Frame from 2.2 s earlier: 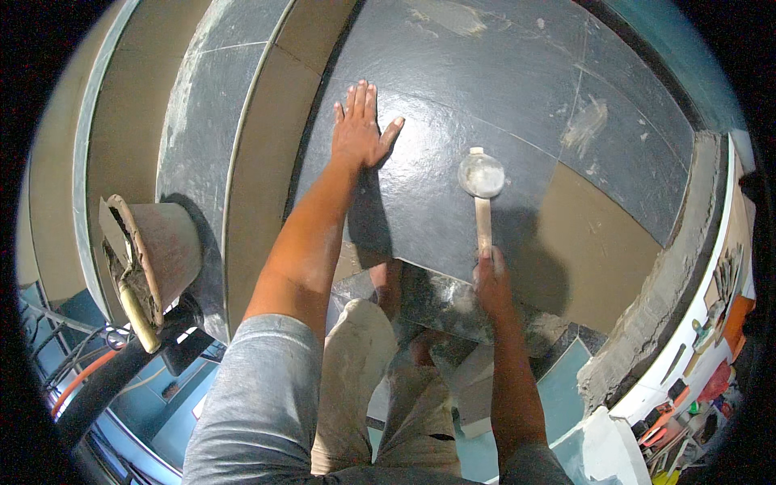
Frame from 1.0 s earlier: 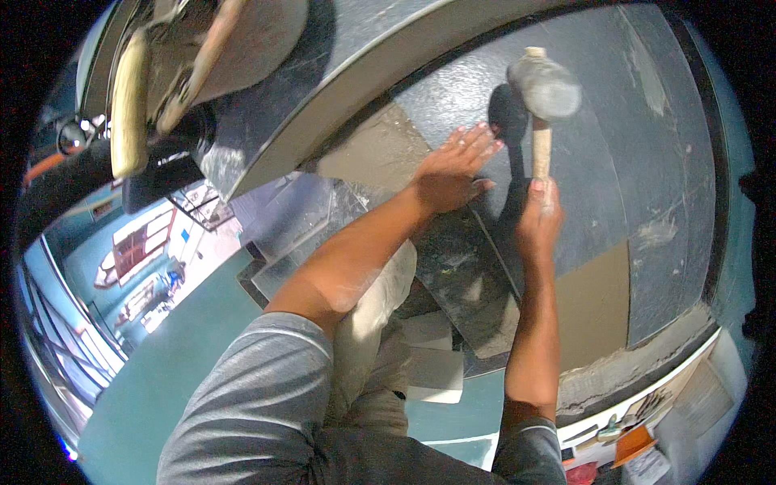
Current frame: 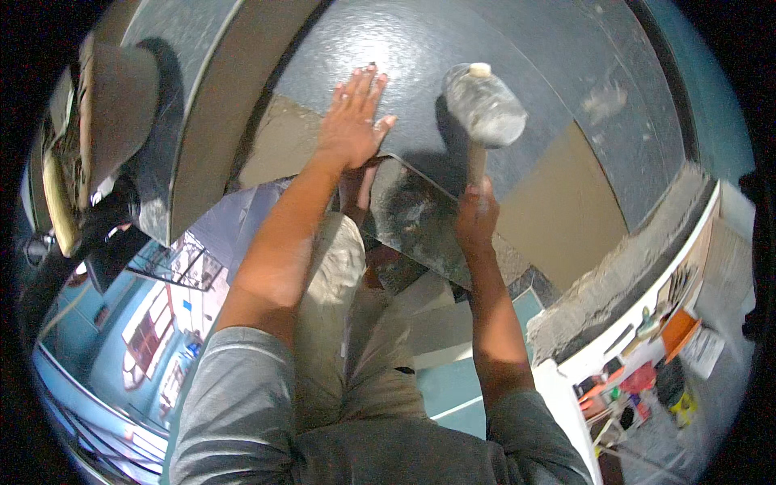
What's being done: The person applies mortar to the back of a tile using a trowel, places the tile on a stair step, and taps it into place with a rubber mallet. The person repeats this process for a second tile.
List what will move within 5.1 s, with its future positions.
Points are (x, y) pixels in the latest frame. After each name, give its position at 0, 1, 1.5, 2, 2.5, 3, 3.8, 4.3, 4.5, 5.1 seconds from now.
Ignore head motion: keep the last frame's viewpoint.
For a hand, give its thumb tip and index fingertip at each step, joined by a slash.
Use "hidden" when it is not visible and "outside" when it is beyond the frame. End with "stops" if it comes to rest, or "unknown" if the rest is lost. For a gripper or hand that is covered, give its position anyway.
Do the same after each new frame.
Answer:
rubber mallet with wooden handle: (481, 127) (472, 96) stops
triangular dark grey tile: hidden hidden (685, 296) (685, 296) (685, 296) (685, 296) (693, 293) (686, 299) (646, 328) (402, 319)
left hand: (392, 117)/(383, 75) (364, 115)/(358, 76) (230, 239)/(243, 216) (250, 206)/(242, 174) (468, 388)/(493, 355) (513, 360)/(534, 323) (538, 349)/(547, 306) (615, 357)/(617, 311) (609, 385)/(616, 347) (355, 342)/(356, 314)
right hand: (469, 182)/(466, 183) (465, 175)/(474, 173) (425, 330)/(430, 324) (448, 327)/(453, 321) (596, 349)/(594, 339) (669, 311)/(664, 309) (686, 302)/(685, 300) (637, 351)/(636, 334) (565, 384)/(564, 363) (424, 346)/(424, 322)

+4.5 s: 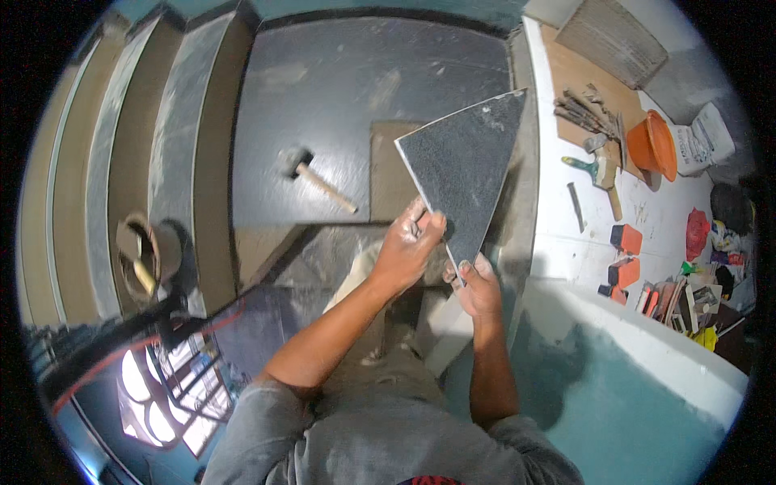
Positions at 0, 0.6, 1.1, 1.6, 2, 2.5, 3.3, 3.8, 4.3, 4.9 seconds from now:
triangular dark grey tile: (461, 164) (333, 300) (272, 281) (269, 257) (272, 255) (268, 351) (219, 362) (212, 347) (209, 350) (205, 349)
steel trowel with wooden handle: (136, 258) (136, 258) (136, 258) (136, 258) (136, 258) (136, 258) (132, 259) (117, 238) (132, 246) (145, 226)
left hand: (438, 220)/(441, 198) (310, 326)/(314, 316) (260, 335)/(269, 330) (250, 303)/(261, 300) (250, 305)/(277, 303) (255, 335)/(263, 319) (201, 368)/(209, 341) (197, 358)/(197, 326) (194, 363)/(192, 327) (187, 360)/(186, 324)
right hand: (461, 265)/(455, 253) (353, 310)/(356, 300) (283, 291)/(290, 280) (277, 267)/(284, 259) (278, 272)/(285, 267) (280, 345)/(266, 344) (141, 259)/(145, 237) (129, 228)/(131, 211) (148, 248)/(148, 239) (157, 231)/(153, 226)

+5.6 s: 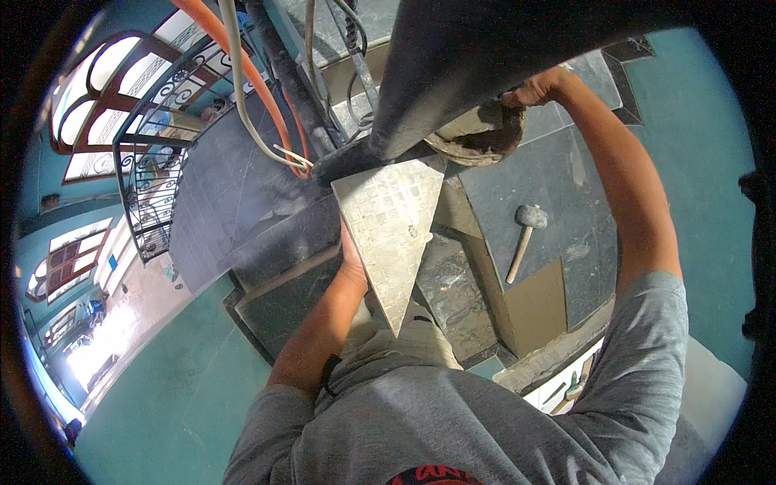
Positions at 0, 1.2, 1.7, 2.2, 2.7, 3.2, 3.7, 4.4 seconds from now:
triangular dark grey tile: (392, 224) (435, 239) (435, 245) (434, 250) (432, 250) (429, 249) (429, 260) (427, 261)
steel trowel with wooden handle: (500, 99) (477, 243) (529, 290) (496, 239) (520, 253) (564, 223) (533, 206) (575, 223)
left hand: (346, 196)/(396, 178) (376, 203)/(430, 190) unknown
right hand: (505, 102)/(519, 99) (497, 285)/(510, 268) (540, 318)/(549, 308) (527, 286)/(525, 293) (554, 301)/(560, 305) (583, 268)/(586, 270) (574, 244)/(585, 245) (595, 265)/(599, 269)

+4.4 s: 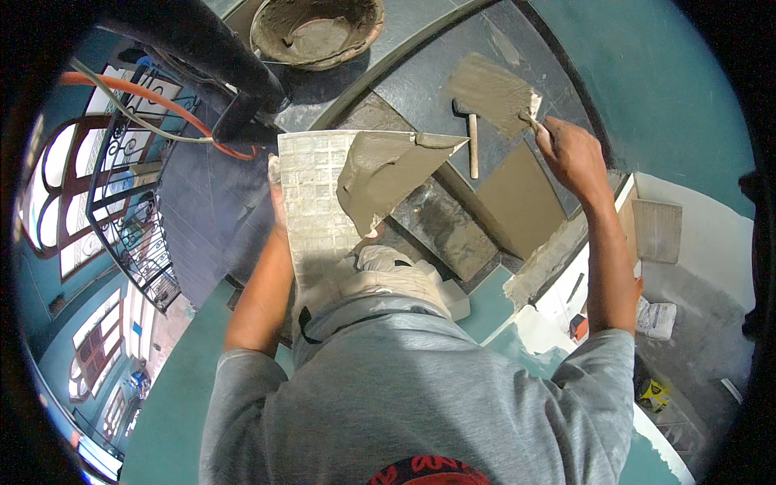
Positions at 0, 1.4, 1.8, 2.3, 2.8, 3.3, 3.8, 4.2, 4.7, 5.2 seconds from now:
triangular dark grey tile: (348, 192) (347, 155) (338, 145) (332, 147) (322, 142) (330, 159) (341, 180) (333, 187) (344, 173) (327, 158)
steel trowel with wooden handle: (502, 101) (387, 225) (420, 230) (351, 186) (324, 166) (334, 147) (350, 121) (396, 107) (355, 203) (394, 261)
left hand: (264, 160)/(317, 137) (282, 142)/(324, 113) (288, 143)/(328, 111) (329, 153)/(352, 138) (312, 154)/(339, 136) (296, 160)/(330, 138) (298, 171)/(343, 153) (291, 177)/(330, 160) (284, 153)/(323, 136) (260, 148)/(320, 112)
right hand: (535, 134)/(546, 139) (429, 238)/(438, 237) (452, 238)/(461, 245) (385, 212)/(400, 223) (348, 204)/(359, 206) (381, 193)/(398, 187) (408, 131)/(420, 123) (436, 136)/(452, 140) (401, 208)/(419, 205) (430, 244)/(443, 237)

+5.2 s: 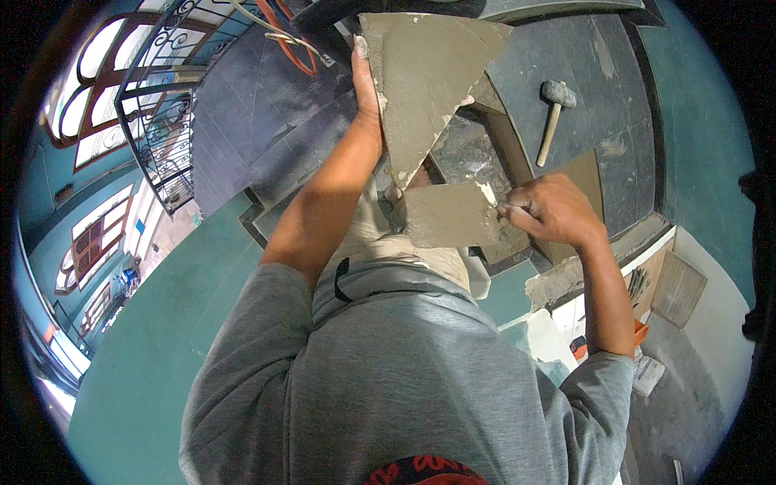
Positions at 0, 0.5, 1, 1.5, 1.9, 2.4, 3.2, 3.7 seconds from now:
triangular dark grey tile: (424, 79) (421, 72) (428, 74) (424, 92) (414, 73) (419, 74) (416, 78) (401, 95)
steel trowel with wooden handle: (461, 215) (450, 162) (463, 152) (481, 104) (456, 206) (477, 216) (488, 165) (495, 79)
left hand: (353, 41)/(431, 31) (348, 49)/(415, 30) (349, 50)/(410, 36) (349, 56)/(419, 40) (345, 48)/(422, 31) (360, 52)/(431, 34) (338, 57)/(414, 32) (330, 78)/(406, 58)
right hand: (508, 209)/(520, 207) (487, 194)/(501, 201) (515, 179)/(531, 179) (525, 137)/(535, 145) (506, 223)/(516, 224) (525, 230)/(538, 227) (532, 192)/(547, 196) (544, 126)/(554, 124)

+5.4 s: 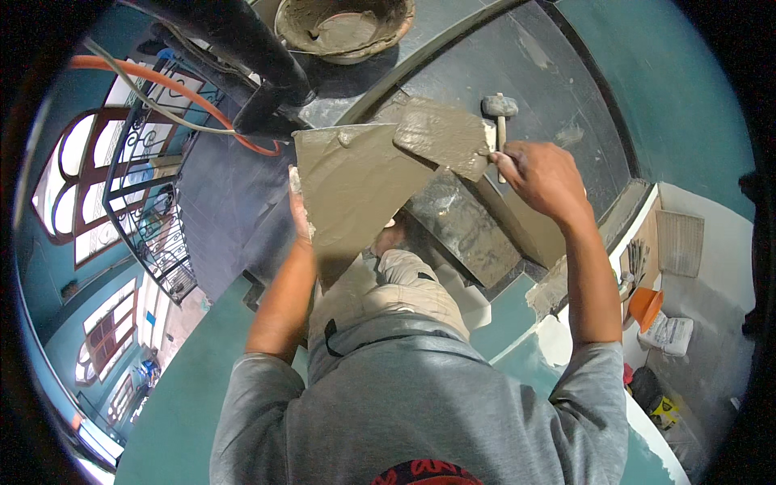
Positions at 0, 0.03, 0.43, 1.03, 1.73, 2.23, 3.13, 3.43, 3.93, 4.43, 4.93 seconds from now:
triangular dark grey tile: hidden hidden hidden hidden hidden (331, 191) (433, 137) (468, 137) (489, 140) (469, 130) (461, 160)
steel trowel with wooden handle: (451, 139) (450, 139) (452, 136) (420, 168) (507, 94) outside (358, 10) stops
right hand: (499, 158)/(511, 158) (501, 154)/(513, 155) (490, 166)/(497, 174) (458, 197)/(465, 204) (510, 142)/(515, 141) (353, 18)/(372, 19) (438, 264)/(452, 256) (466, 257)/(479, 253) (487, 214)/(497, 211) (495, 194)/(504, 187) (482, 206)/(488, 200)

